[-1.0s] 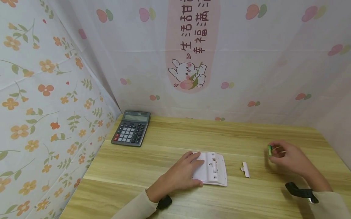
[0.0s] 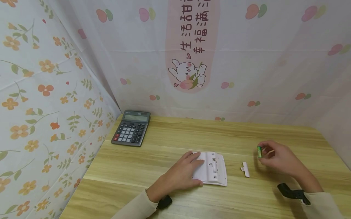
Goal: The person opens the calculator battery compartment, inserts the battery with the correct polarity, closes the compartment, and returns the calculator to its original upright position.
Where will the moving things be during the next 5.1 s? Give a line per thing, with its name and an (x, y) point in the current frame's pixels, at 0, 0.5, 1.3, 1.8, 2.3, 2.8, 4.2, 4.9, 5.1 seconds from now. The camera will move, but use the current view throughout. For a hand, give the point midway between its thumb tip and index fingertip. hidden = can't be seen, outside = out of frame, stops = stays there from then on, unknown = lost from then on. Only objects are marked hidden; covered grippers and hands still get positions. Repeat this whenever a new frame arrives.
green and gold battery: (259, 151) (254, 153) (247, 155) (243, 157) (240, 158) (235, 160) (222, 164) stops
right hand: (261, 154) (256, 155) (248, 157) (244, 159) (241, 161) (237, 162) (223, 167) stops

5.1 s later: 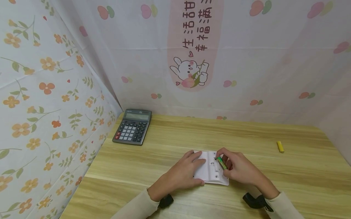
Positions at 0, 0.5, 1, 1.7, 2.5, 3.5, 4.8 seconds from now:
right hand: (223, 165) (222, 164) (222, 162) (222, 160) (219, 163) (218, 161) (219, 158)

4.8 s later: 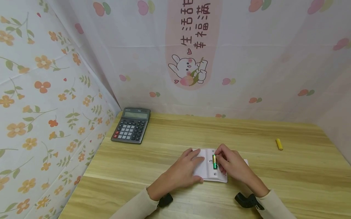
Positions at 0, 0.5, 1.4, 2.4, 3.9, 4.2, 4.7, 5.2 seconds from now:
right hand: (218, 157) (217, 156) (217, 159) (217, 160) (217, 162) (217, 162) (225, 160) (243, 163)

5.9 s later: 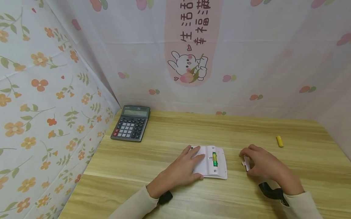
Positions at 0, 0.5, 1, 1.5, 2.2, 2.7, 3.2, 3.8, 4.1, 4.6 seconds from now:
white battery cover: (247, 163) (245, 161) (240, 156) (234, 154) (222, 159) (220, 159) (220, 158) (216, 159) stops
right hand: (246, 166) (245, 166) (239, 159) (234, 157) (220, 161) (217, 162) stops

